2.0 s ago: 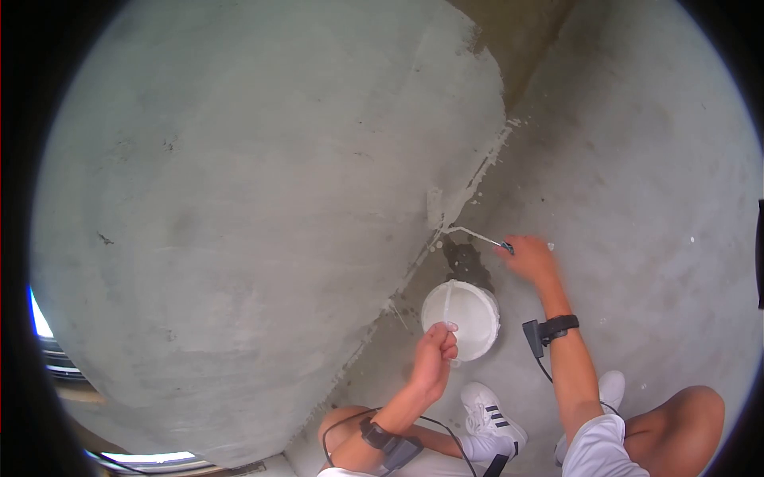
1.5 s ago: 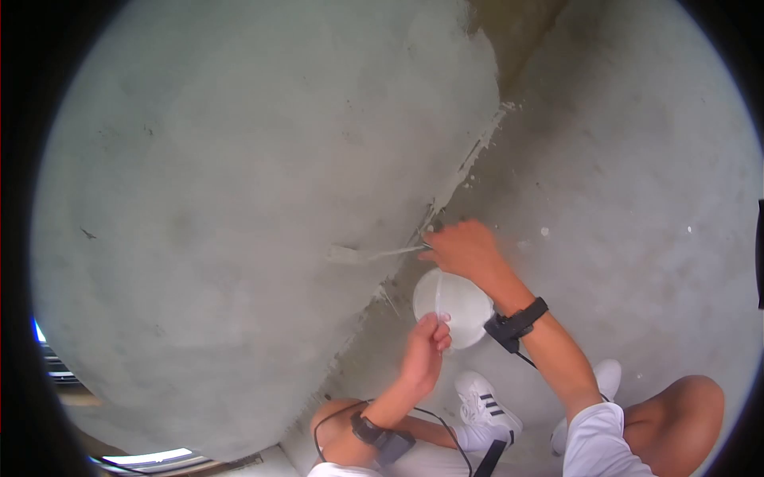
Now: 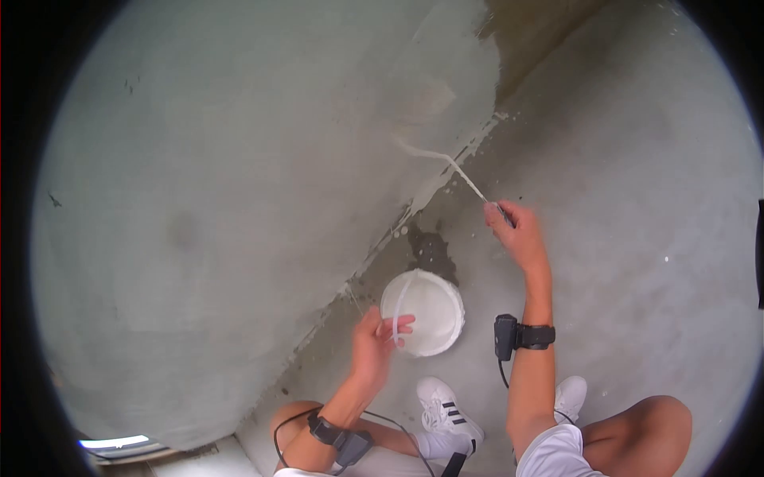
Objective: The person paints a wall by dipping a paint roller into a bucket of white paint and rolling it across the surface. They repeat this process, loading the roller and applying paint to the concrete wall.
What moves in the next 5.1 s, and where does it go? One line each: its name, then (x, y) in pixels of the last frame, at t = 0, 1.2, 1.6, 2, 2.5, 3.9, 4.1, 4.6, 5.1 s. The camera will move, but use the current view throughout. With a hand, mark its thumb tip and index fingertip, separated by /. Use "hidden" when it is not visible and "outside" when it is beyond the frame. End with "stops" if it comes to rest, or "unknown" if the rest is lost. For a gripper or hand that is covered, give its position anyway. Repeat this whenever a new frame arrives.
paint roller with blue handle: (451, 162) (448, 162) (449, 116) (429, 143) (439, 110) (505, 148) (484, 150) (464, 148) (465, 138)
left hand: (384, 310)/(389, 322) (395, 312)/(401, 322) (403, 314)/(405, 325) (404, 311)/(408, 323) (395, 318)/(399, 326) (378, 314)/(392, 329) (376, 316)/(387, 330) (376, 319)/(389, 332) (378, 319)/(395, 328)
right hand: (487, 206)/(492, 219) (475, 209)/(467, 243) (469, 167)/(458, 211) (443, 199)/(434, 237) (468, 169)/(461, 213) (515, 166)/(512, 203) (489, 159)/(483, 191) (467, 158)/(467, 195) (466, 148)/(465, 187)

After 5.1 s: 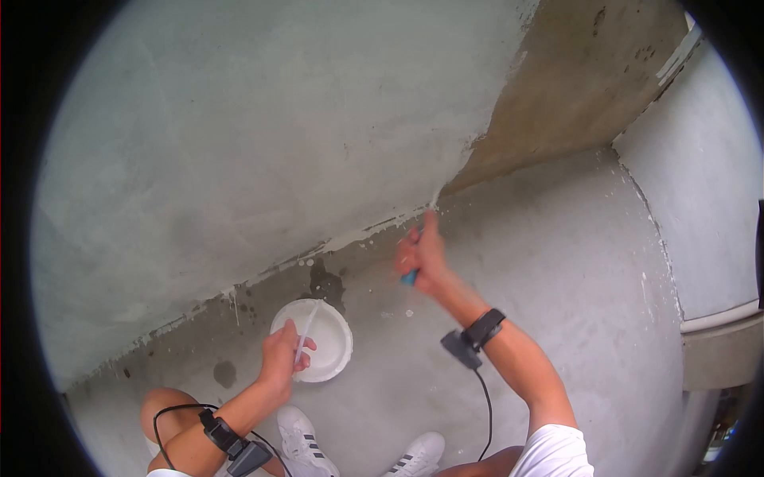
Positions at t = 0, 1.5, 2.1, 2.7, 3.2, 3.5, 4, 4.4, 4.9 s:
paint roller with blue handle: (434, 200) (460, 201) (440, 211) (433, 224) (381, 243) (446, 216) (445, 216) (448, 214) (420, 228)
left hand: (291, 322)/(303, 337) (270, 318)/(281, 337) (282, 312)/(283, 337) (222, 291)/(232, 310) (239, 293)/(245, 305) (257, 307)/(261, 313) (295, 316)/(312, 331) (299, 314)/(315, 329) (304, 318)/(317, 330)
right hand: (430, 208)/(416, 236) (455, 206)/(448, 222) (436, 220)/(420, 243) (433, 239)/(427, 268) (392, 265)/(393, 297) (443, 226)/(432, 251) (435, 227)/(424, 249) (438, 223)/(429, 246) (415, 246)/(407, 273)

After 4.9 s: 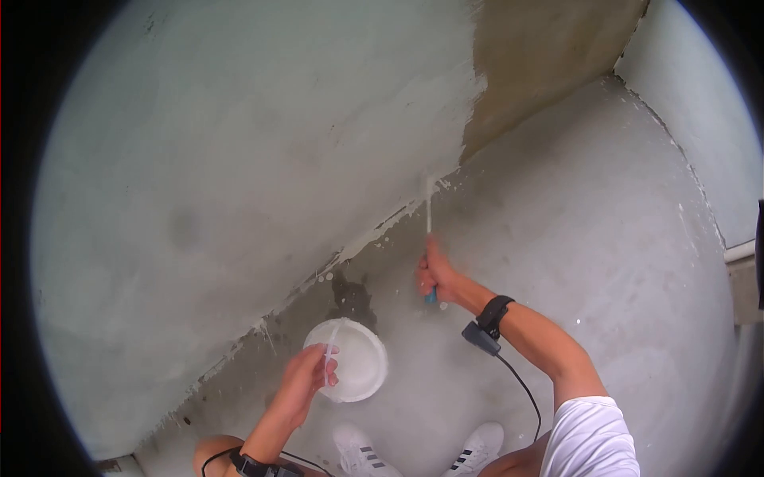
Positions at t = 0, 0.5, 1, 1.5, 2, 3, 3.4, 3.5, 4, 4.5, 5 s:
paint roller with blue handle: (429, 215) (423, 227) (369, 260) (362, 261) (405, 233) (406, 231) (389, 219) (369, 222) (352, 219) (328, 200) (340, 248)
right hand: (428, 235)/(427, 266) (431, 246)/(442, 277) (391, 280)/(410, 306) (388, 277)/(408, 307) (421, 256)/(438, 286) (421, 259)/(432, 283) (415, 254)/(427, 265) (402, 258)/(413, 269) (376, 260)/(385, 280) (356, 248)/(368, 273) (379, 284)/(384, 278)

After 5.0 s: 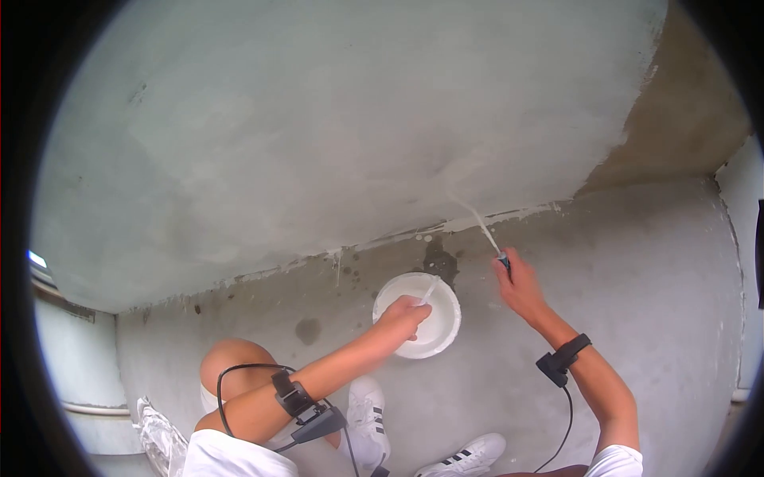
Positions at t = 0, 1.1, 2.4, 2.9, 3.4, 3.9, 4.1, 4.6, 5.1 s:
paint roller with blue handle: (476, 215) (461, 237) (448, 241) (464, 245) (452, 252) (444, 236) (452, 233) (419, 246) (472, 233)
white paint bucket: (417, 315) (418, 313) (425, 312) (446, 319) (444, 331) (442, 332) (439, 330) (437, 336) (434, 315)
left hand: (429, 306)/(425, 311) (431, 307)/(428, 313) (435, 314)/(432, 309) (432, 318)/(432, 313) (433, 318)/(432, 317) (431, 315)/(430, 317) (434, 317)/(432, 320) (433, 321)/(432, 325) (427, 320)/(425, 313)
right hand: (498, 262)/(501, 259) (489, 270)/(495, 291) (471, 265)/(485, 287) (489, 274)/(503, 284) (496, 274)/(509, 258) (502, 265)/(516, 253) (504, 261)/(518, 250) (507, 265)/(522, 253) (517, 264)/(530, 260)

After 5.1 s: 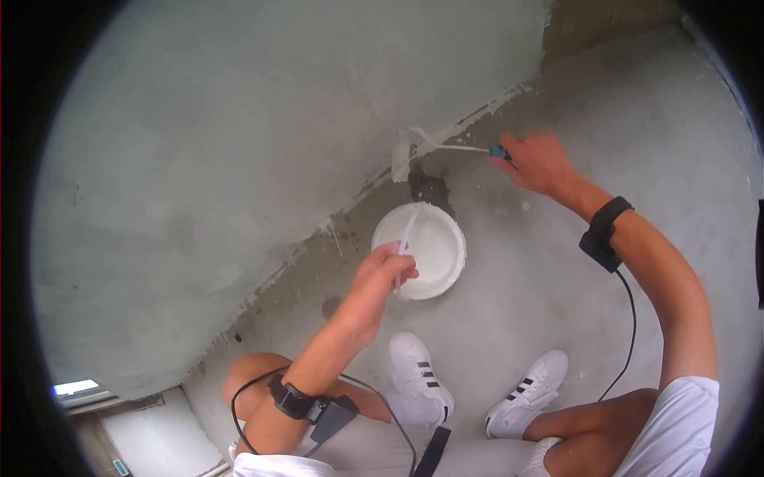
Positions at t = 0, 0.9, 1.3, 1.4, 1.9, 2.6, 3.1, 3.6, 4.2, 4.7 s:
paint roller with blue handle: (437, 145) (479, 139) (469, 144) (462, 139) (399, 116) (454, 136) (400, 105) (347, 57) (323, 19) (728, 239)
white paint bucket: (419, 250) (422, 247) (423, 246) (422, 243) (414, 232) (417, 240) (409, 226) (417, 240) (412, 242) (419, 250)
left hand: (411, 259)/(411, 251) (413, 256)/(414, 249) (413, 255)/(415, 248) (411, 252)/(414, 246) (408, 239)/(412, 236) (410, 249)/(413, 243) (407, 234)/(410, 230) (407, 245)/(411, 241) (416, 249)/(421, 247) (430, 253)/(425, 250)
right hand: (500, 159)/(513, 150) (495, 172)/(500, 181) (488, 177)/(493, 185) (485, 177)/(490, 185) (447, 174)/(457, 172) (476, 178)/(483, 181) (438, 164)/(446, 170) (392, 126)/(400, 134) (387, 107)/(397, 113) (706, 325)/(704, 346)

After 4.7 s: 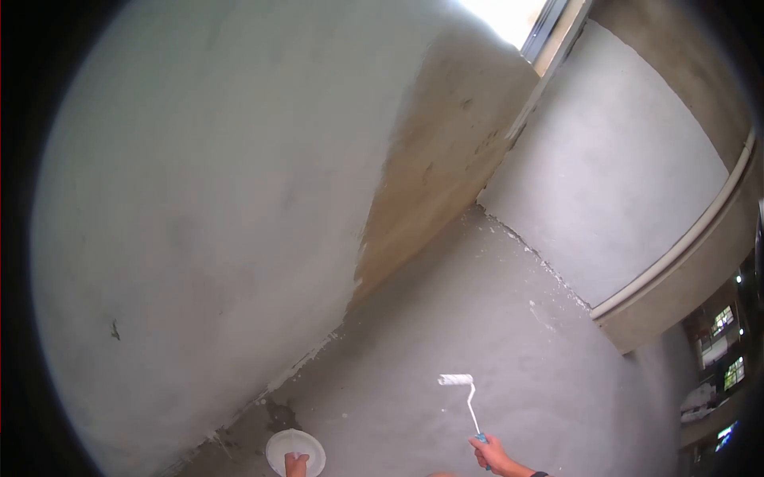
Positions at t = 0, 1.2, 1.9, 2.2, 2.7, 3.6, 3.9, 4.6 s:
paint roller with blue handle: (470, 401) (612, 473) (619, 338) (569, 312) (543, 225) (528, 182) (537, 231) (521, 312)
white paint bucket: (296, 454) (442, 475) (409, 391) (410, 362) (424, 347) (429, 350) (427, 357) (444, 365)
left hand: (304, 455)/(299, 454) (438, 466)/outside (417, 388)/(406, 400) (421, 361)/(414, 371) (431, 348)/(423, 358) (437, 349)/(429, 361) (436, 358)/(427, 367) (448, 370)/(441, 375)
right hand: (471, 440)/(477, 447) outside (628, 373)/(630, 380) (582, 344)/(582, 349) (559, 233)/(561, 244) (539, 185)/(541, 195) (558, 247)/(562, 258) (556, 327)/(560, 335)

